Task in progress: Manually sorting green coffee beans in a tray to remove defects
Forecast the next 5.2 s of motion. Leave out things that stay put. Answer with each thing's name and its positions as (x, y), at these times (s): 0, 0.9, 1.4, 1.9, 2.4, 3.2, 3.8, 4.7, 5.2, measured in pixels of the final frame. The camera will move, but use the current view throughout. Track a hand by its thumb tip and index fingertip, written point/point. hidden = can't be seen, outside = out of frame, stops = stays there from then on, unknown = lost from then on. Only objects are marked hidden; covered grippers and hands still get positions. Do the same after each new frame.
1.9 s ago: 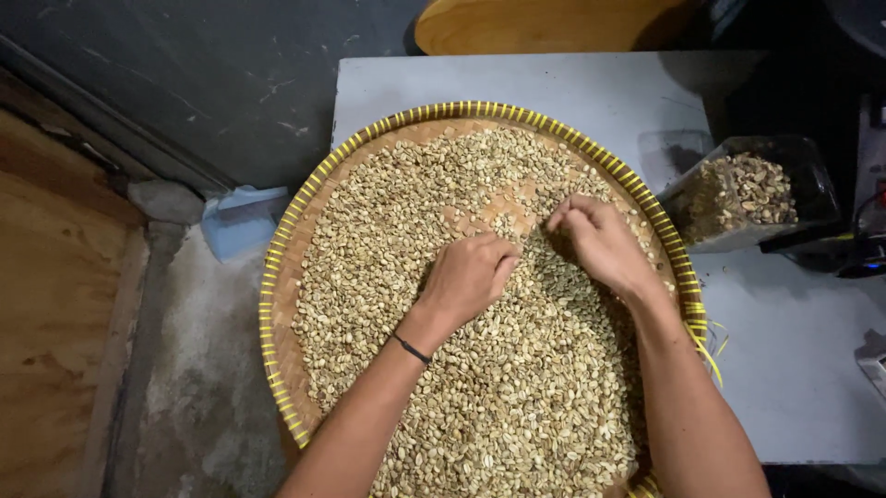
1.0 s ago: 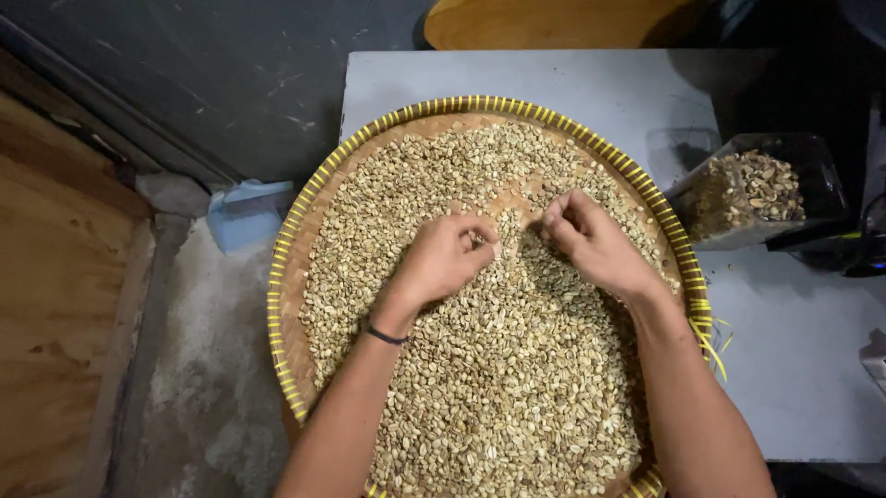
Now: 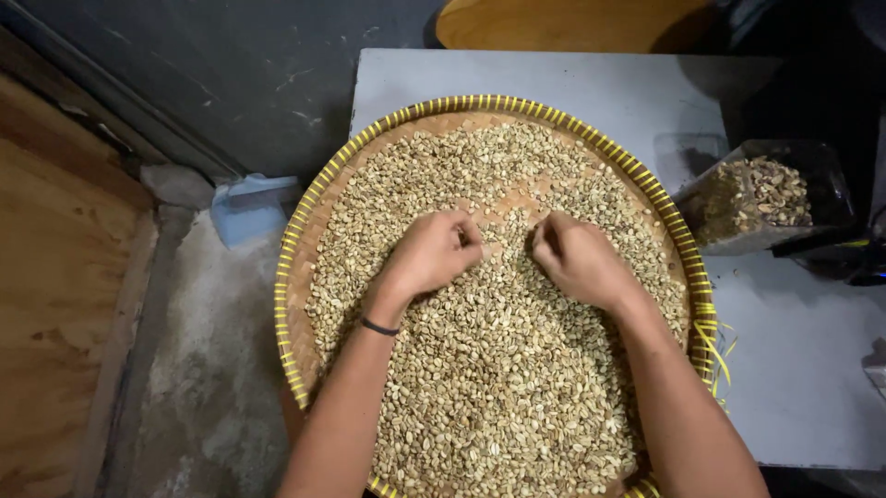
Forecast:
left hand: (479, 254)/(478, 252) (442, 231)/(444, 237) (449, 277)/(451, 277) (431, 219)/(436, 246) (447, 256)/(447, 258) (460, 238)/(449, 233) (401, 211)/(399, 209) (420, 205)/(427, 221) (446, 271)/(445, 264)
right hand: (535, 260)/(540, 257) (515, 254)/(509, 241) (505, 253)/(503, 248) (474, 271)/(467, 262) (488, 274)/(492, 260) (508, 246)/(501, 235) (520, 246)/(519, 241) (477, 272)/(471, 266) (529, 222)/(527, 214)

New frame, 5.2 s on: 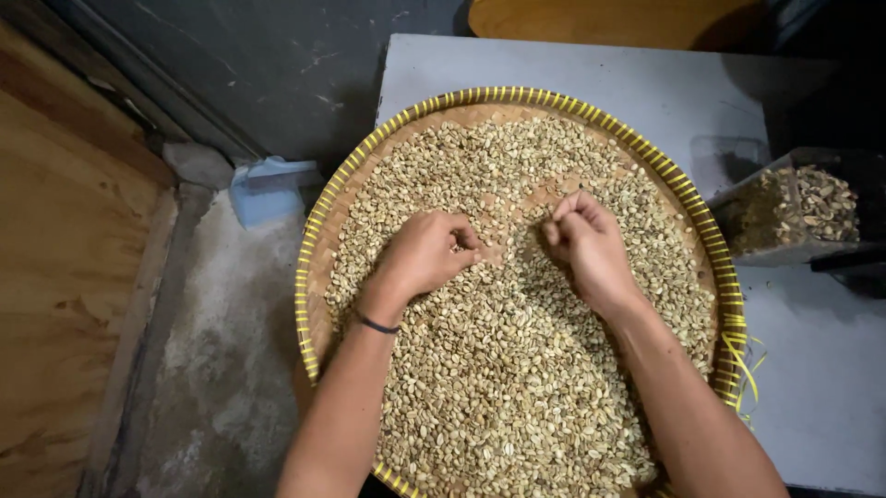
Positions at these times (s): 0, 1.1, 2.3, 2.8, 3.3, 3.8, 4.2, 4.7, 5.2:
left hand: (470, 268)/(469, 261) (465, 199)/(472, 193) (474, 242)/(486, 231) (465, 200)/(472, 210) (483, 216)/(493, 211) (465, 178)/(479, 204) (486, 247)/(498, 245) (499, 248)/(496, 260) (448, 195)/(445, 208)
right hand: (558, 223)/(557, 214) (542, 230)/(536, 223) (529, 247)/(529, 243) (502, 256)/(492, 241) (532, 235)/(523, 230) (513, 259)/(502, 252) (539, 228)/(535, 227) (536, 255)/(530, 244) (525, 257)/(529, 256)

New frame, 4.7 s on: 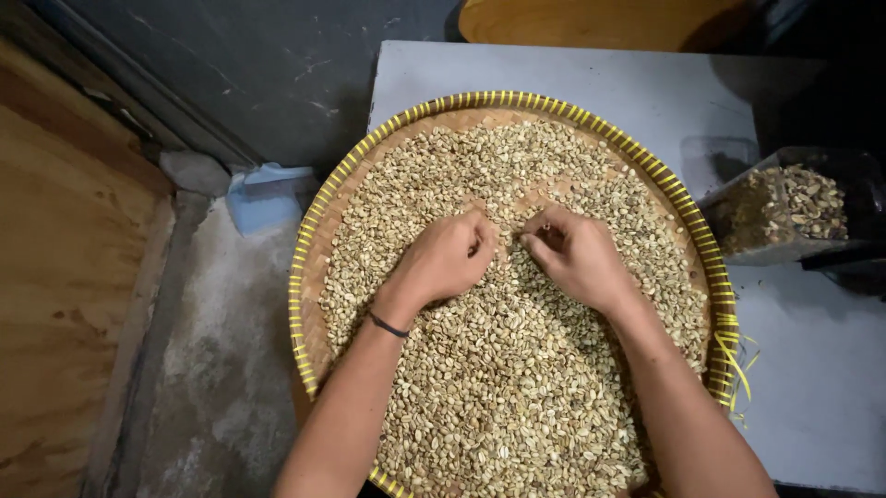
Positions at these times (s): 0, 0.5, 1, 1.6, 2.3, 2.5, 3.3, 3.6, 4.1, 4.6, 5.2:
handful of defective coffee beans: hidden hidden hidden hidden hidden hidden hidden hidden hidden (493, 259) (659, 225)
left hand: (492, 250)/(490, 262) (442, 197)/(438, 211) (449, 257)/(454, 255) (478, 290)/(488, 281) (478, 268)/(474, 276) (472, 257)/(473, 264) (468, 263)/(472, 265) (446, 316)/(443, 309) (470, 216)/(479, 229) (469, 221)/(505, 229) (702, 308)/(657, 213)
right hand: (529, 257)/(524, 245) (519, 259)/(523, 257) (501, 267)/(497, 263) (518, 241)/(508, 241) (512, 276)/(507, 276) (525, 250)/(525, 250) (507, 285)/(503, 281) (512, 294)/(513, 290) (528, 246)/(516, 252) (524, 246)/(507, 248) (613, 213)/(554, 195)

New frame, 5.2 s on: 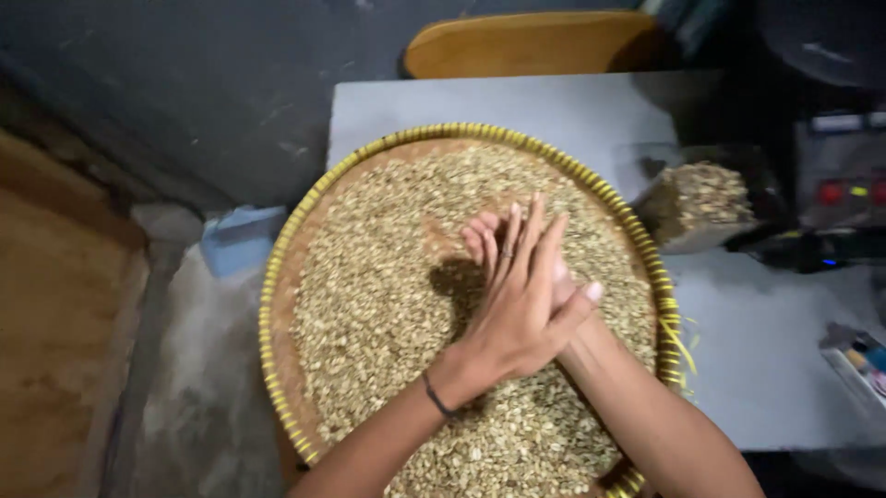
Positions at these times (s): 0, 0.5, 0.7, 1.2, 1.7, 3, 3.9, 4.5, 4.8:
handful of defective coffee beans: (576, 227) (711, 182) (772, 161) hidden hidden hidden hidden hidden hidden
left hand: (601, 293)/(564, 217) (553, 330)/(530, 268) (551, 343)/(528, 277) (421, 263)/(381, 215) (504, 314)/(482, 247) (488, 290)/(449, 246) (356, 282)/(367, 271) (378, 278)/(378, 271) (353, 263)/(359, 263)
right hand: (540, 221)/(489, 210) (762, 121)/(744, 187) (812, 104)/(774, 141) (729, 188)/(703, 132) (531, 224)/(508, 203) (479, 239)/(472, 215) (397, 280)/(390, 269) (402, 263)/(405, 263) (393, 245)/(383, 249)

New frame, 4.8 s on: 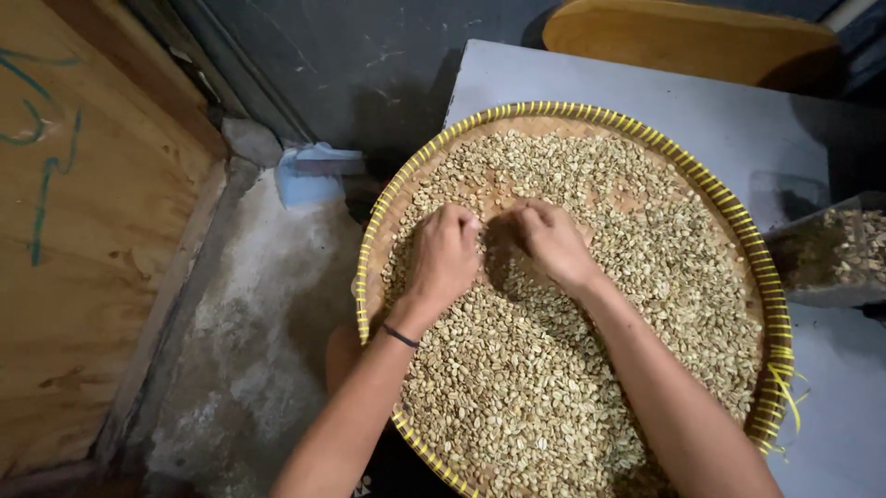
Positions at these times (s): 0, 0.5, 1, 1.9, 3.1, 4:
left hand: (469, 225)/(473, 226) (449, 210)/(463, 214) (467, 241)/(470, 239) (477, 234)/(482, 232) (533, 214)/(533, 216) (542, 223)/(547, 223)
right hand: (517, 217)/(500, 219) (488, 246)/(492, 238) (526, 217)/(517, 213) (566, 212)/(569, 217) (571, 232)/(568, 226) (575, 214)/(565, 201)

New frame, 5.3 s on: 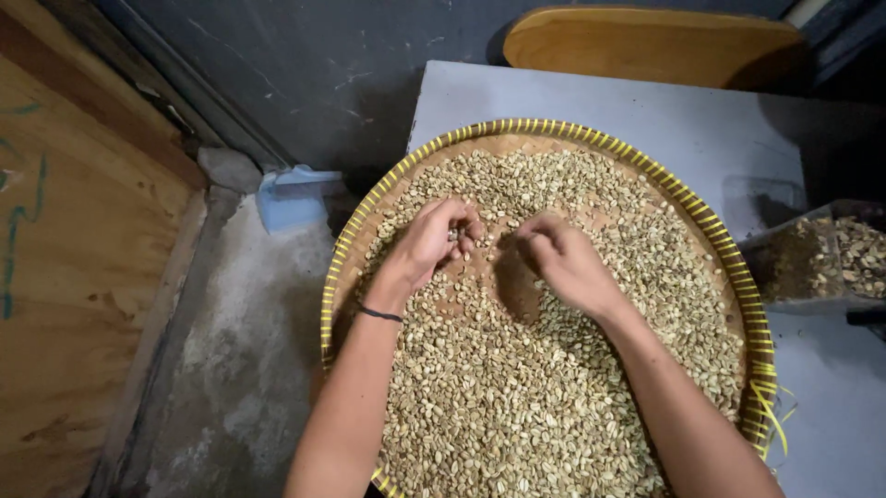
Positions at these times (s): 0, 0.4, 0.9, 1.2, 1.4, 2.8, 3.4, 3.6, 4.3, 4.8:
left hand: (469, 208)/(479, 223) (460, 260)/(477, 251) (474, 240)/(473, 244) (444, 204)/(451, 220) (446, 202)/(451, 214) (409, 278)/(410, 282) (404, 292)/(417, 284) (383, 288)/(400, 276) (413, 310)/(417, 306) (419, 296)/(428, 311)
right hand: (529, 247)/(514, 243) (515, 260)/(507, 254) (506, 261)/(494, 242) (503, 257)/(488, 243) (503, 251)/(490, 238) (451, 301)/(444, 291) (462, 294)/(457, 283) (429, 284)/(421, 275) (466, 287)/(460, 303) (493, 346)/(483, 340)

